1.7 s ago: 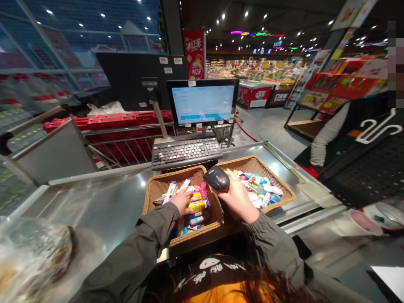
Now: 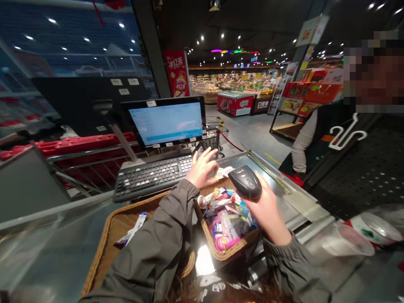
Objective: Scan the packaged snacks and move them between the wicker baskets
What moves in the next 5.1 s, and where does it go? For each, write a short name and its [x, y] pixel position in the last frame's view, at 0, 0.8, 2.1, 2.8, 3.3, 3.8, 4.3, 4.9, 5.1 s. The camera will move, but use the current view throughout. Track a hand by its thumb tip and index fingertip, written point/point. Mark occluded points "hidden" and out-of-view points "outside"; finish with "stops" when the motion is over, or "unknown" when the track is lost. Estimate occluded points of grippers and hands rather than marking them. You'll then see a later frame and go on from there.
black barcode scanner: [245, 182] [170, 177] [162, 204] [160, 211] [186, 205] [250, 192] [261, 187] [246, 185] [232, 184]
flat pale pink lollipop: [223, 173] [172, 148] [156, 173] [165, 211] [164, 216] [163, 221] stops
long candy stick pack with pink label: hidden hidden hidden hidden hidden hidden hidden [219, 193] [200, 178]
left hand: [217, 180]/[217, 171] [152, 161]/[149, 151] [132, 192]/[128, 183] [155, 224]/[151, 219] [177, 218]/[171, 213] [223, 211]/[219, 202] [240, 216]/[233, 204] [210, 196]/[210, 189] [191, 183]/[189, 177]
right hand: [239, 191]/[247, 174] [164, 189]/[169, 168] [154, 219]/[160, 198] [154, 226]/[159, 210] [180, 217]/[185, 203] [240, 202]/[248, 188] [253, 194]/[259, 182] [238, 194]/[246, 180] [224, 194]/[231, 178]

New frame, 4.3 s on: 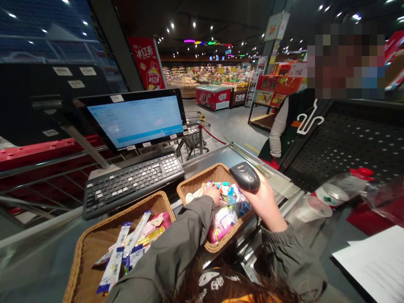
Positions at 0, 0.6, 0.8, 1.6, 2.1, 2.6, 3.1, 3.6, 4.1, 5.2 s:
black barcode scanner: [245, 177] [231, 177] [217, 178] [153, 216] [154, 222] [150, 225] [129, 230] [111, 256] [149, 226] [235, 172]
long candy stick pack with pink label: hidden [207, 188] [185, 176] [115, 175] [111, 178] [107, 182] [91, 220] [99, 278] outside outside
left hand: [229, 206]/[222, 196] [198, 193]/[196, 186] [175, 183]/[173, 177] [104, 187]/[93, 178] [100, 191]/[89, 181] [94, 197]/[85, 190] [83, 237]/[69, 233] [88, 301]/[76, 298] outside/[107, 284] [216, 212]/[215, 212]
right hand: [238, 185]/[243, 172] [225, 186]/[230, 172] [211, 189]/[217, 172] [147, 231]/[144, 206] [145, 241]/[150, 211] [142, 246]/[149, 212] [121, 252]/[127, 221] [106, 277]/[108, 254] [142, 245]/[146, 221] [229, 181]/[231, 170]

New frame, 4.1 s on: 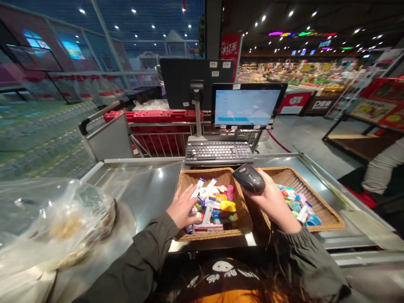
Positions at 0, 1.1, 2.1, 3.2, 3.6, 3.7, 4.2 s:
black barcode scanner: [249, 178] [332, 173] [296, 165] [269, 169] [255, 173] [251, 173] [231, 182]
clear pink rectangular candy box: hidden [293, 209] [296, 128] [250, 128] [223, 165] [216, 176] [197, 210]
left hand: [200, 219]/[199, 203] [276, 205]/[274, 205] [252, 131]/[249, 137] [223, 130]/[223, 137] [210, 160]/[208, 166] [206, 170]/[204, 176] [192, 201]/[192, 204]
right hand: [244, 188]/[245, 175] [322, 179]/[324, 171] [291, 172]/[296, 157] [263, 176]/[264, 162] [249, 181]/[251, 166] [245, 183]/[247, 168] [226, 192]/[227, 176]

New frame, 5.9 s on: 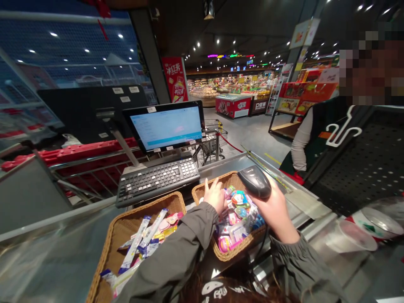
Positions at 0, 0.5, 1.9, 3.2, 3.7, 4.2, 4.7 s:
black barcode scanner: [254, 181] [220, 176] [177, 205] [239, 190] [248, 180] [250, 179] [223, 181]
pink candy tube with green end: hidden [187, 160] [157, 181] [158, 229] stops
long candy stick pack with pink label: hidden hidden hidden hidden hidden [225, 196] [189, 168]
left hand: [226, 199]/[224, 196] [178, 168]/[179, 166] [143, 190]/[150, 188] [211, 214]/[210, 207] [228, 211]/[228, 205] [219, 201]/[218, 196] [176, 180]/[176, 174]
right hand: [247, 190]/[255, 175] [213, 187]/[219, 168] [173, 219]/[173, 202] [233, 200]/[239, 185] [243, 188]/[248, 175] [245, 186]/[249, 175] [219, 190]/[223, 173]

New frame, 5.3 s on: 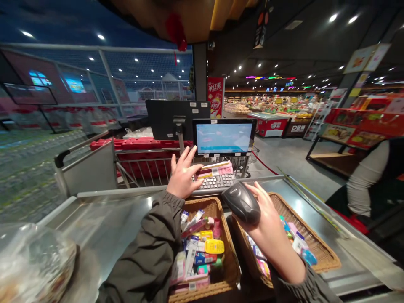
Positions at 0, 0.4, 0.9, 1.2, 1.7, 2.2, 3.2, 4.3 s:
black barcode scanner: [241, 202] [235, 203] [231, 206] [231, 211] [232, 221] [237, 222] [315, 212] [311, 201]
long candy stick pack with pink label: [217, 169] [213, 170] [206, 172] [203, 178] [201, 212] [199, 232] hidden hidden
left hand: [201, 177]/[203, 170] [199, 177]/[202, 170] [194, 181]/[196, 174] [192, 187]/[193, 180] [191, 221]/[193, 213] [194, 237]/[195, 219] [255, 227]/[254, 216] [269, 210]/[268, 213]
right hand: [239, 212]/[237, 199] [231, 213]/[231, 199] [226, 216]/[226, 200] [226, 221]/[228, 204] [227, 234]/[230, 214] [232, 234]/[235, 214] [304, 218]/[310, 209] [306, 205]/[309, 198]

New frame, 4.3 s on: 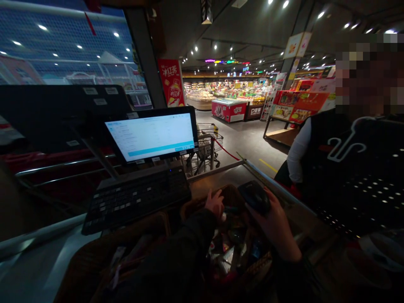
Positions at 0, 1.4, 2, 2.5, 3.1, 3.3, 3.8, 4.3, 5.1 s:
black barcode scanner: [254, 197] [178, 218] [166, 243] [155, 258] [139, 267] [133, 271] [132, 276] [170, 255] [238, 213]
round wrapped lollipop: [223, 216] [142, 171] [132, 177] [119, 185] [101, 217] [101, 234] [124, 271] hidden hidden
left hand: [223, 208]/[223, 212] [117, 172]/[123, 176] [107, 178]/[113, 180] [91, 188]/[97, 190] [76, 222]/[81, 225] [79, 236]/[82, 240] [115, 267]/[118, 267] [141, 244]/[143, 240] [208, 226]/[211, 220]
right hand: [249, 204]/[252, 194] [177, 235]/[171, 207] [167, 258]/[157, 236] [155, 278]/[147, 250] [132, 292]/[132, 258] [125, 292]/[125, 261] [124, 298]/[129, 267] [161, 272]/[167, 245] [229, 225]/[232, 208]

